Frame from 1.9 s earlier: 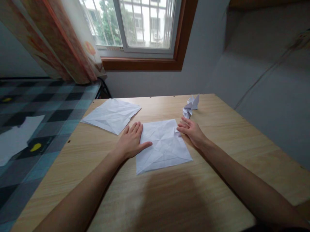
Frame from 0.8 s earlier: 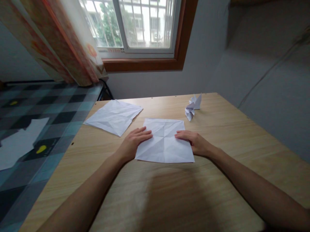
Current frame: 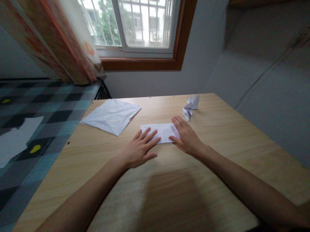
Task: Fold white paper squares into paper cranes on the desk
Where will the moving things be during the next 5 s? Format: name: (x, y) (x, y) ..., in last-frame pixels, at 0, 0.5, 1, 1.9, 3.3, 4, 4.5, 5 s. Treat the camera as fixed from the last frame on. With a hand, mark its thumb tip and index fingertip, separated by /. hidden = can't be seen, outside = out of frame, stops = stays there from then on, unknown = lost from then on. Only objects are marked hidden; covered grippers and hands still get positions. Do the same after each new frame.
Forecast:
white paper square: (161, 133) (162, 134) (161, 134) (152, 135) (147, 135) (155, 122) (158, 138) (161, 138)
left hand: (156, 154)/(160, 138) (156, 158)/(160, 143) (155, 150)/(154, 140) (155, 147)/(152, 149) (156, 147)/(160, 142) (146, 133)/(148, 134) (149, 138)/(147, 123) (156, 146)/(158, 140)
right hand: (171, 135)/(170, 118) (168, 152)/(165, 130) (175, 149)/(171, 142) (171, 144)/(165, 140) (171, 140)/(170, 141) (172, 144)/(168, 143) (169, 149)/(163, 147) (169, 137)/(166, 129)

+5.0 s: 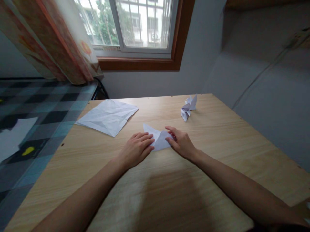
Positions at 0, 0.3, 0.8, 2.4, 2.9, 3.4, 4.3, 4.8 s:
white paper square: (158, 139) (157, 140) (159, 139) (167, 136) (157, 139) (157, 137) stops
left hand: (153, 148)/(156, 141) (152, 148)/(161, 142) (156, 154)/(159, 142) (160, 147)/(156, 129) (163, 152)/(157, 127) stops
right hand: (167, 138)/(163, 130) (165, 143)/(161, 141) unknown

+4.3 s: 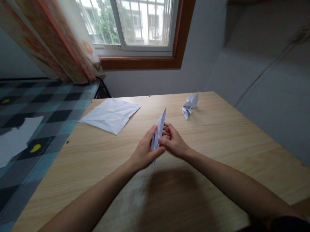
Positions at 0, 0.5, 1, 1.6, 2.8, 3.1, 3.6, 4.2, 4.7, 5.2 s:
white paper square: (158, 134) (157, 134) (164, 131) (163, 138) (165, 139) (158, 136) (158, 135) (159, 137) (162, 140) (164, 141)
left hand: (163, 148)/(159, 126) (164, 148)/(160, 125) (164, 150)/(163, 129) (148, 137)/(156, 134) (159, 149)/(157, 145) (160, 151)/(155, 147) (154, 144)/(154, 147) (153, 141)/(156, 143) (158, 148)/(160, 138) (161, 158)/(161, 139)

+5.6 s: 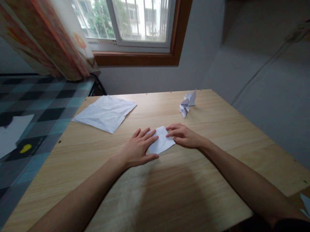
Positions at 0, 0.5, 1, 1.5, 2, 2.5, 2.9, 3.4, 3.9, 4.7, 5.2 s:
white paper square: (161, 140) (160, 140) (159, 140) (160, 141) (159, 140) (161, 136) (160, 138) (159, 138) (158, 137) (155, 132) (155, 133)
left hand: (158, 157)/(158, 138) (158, 158)/(158, 139) (157, 153)/(158, 139) (153, 151)/(158, 138) (155, 151)/(157, 139) (157, 152)/(158, 138) (158, 152)/(157, 137) (159, 151)/(150, 149) (157, 149)/(151, 147) (149, 140)/(147, 144) (156, 148)/(152, 150)
right hand: (174, 139)/(166, 139) (170, 143)/(167, 141) (166, 139)/(167, 140) (168, 138)/(165, 139) (160, 152)/(159, 153) (163, 144)/(162, 125) (167, 137)/(162, 131) (167, 136)/(163, 130) (167, 136)/(162, 130) (172, 135)/(172, 138) (155, 147)/(154, 143)

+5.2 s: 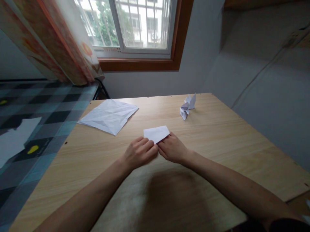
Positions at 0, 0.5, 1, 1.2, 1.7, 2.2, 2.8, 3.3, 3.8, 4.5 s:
left hand: (157, 149)/(154, 152) (158, 149)/(164, 141) (154, 145)/(162, 137) (154, 147)/(159, 138) (150, 144)/(149, 144) (151, 139)/(154, 128) (146, 136)/(147, 137) (157, 148)/(156, 144) (153, 148)/(159, 144) (156, 147)/(160, 144)
right hand: (156, 148)/(155, 145) (156, 148)/(155, 144) (157, 150)/(156, 145) (156, 157)/(156, 145) (163, 144)/(164, 147) (162, 146)/(158, 146) (163, 156)/(155, 157) (159, 149)/(155, 146) (167, 145)/(167, 145) (160, 137)/(159, 137)

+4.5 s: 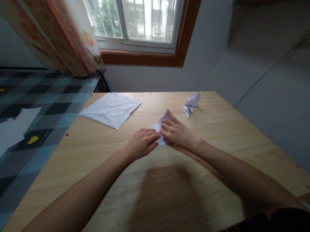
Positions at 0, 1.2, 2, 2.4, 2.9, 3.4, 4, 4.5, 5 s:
white paper square: (161, 128) (161, 138) (162, 135) (161, 137) (162, 136) (167, 118) (166, 132) (164, 135) (163, 136)
left hand: (158, 143)/(161, 140) (154, 142)/(159, 129) (160, 153)/(159, 136) (160, 152)/(159, 134) (160, 152)/(158, 130) (159, 145)/(152, 118) (159, 146)/(160, 131) (160, 150)/(158, 130) (161, 154)/(157, 137)
right hand: (162, 133)/(161, 133) (166, 138)/(159, 134) (163, 150)/(159, 147) (165, 133)/(161, 127) (169, 129)/(168, 122) (171, 120)/(167, 118) (156, 140)/(157, 123) (165, 147)/(165, 125) (169, 147)/(168, 146)

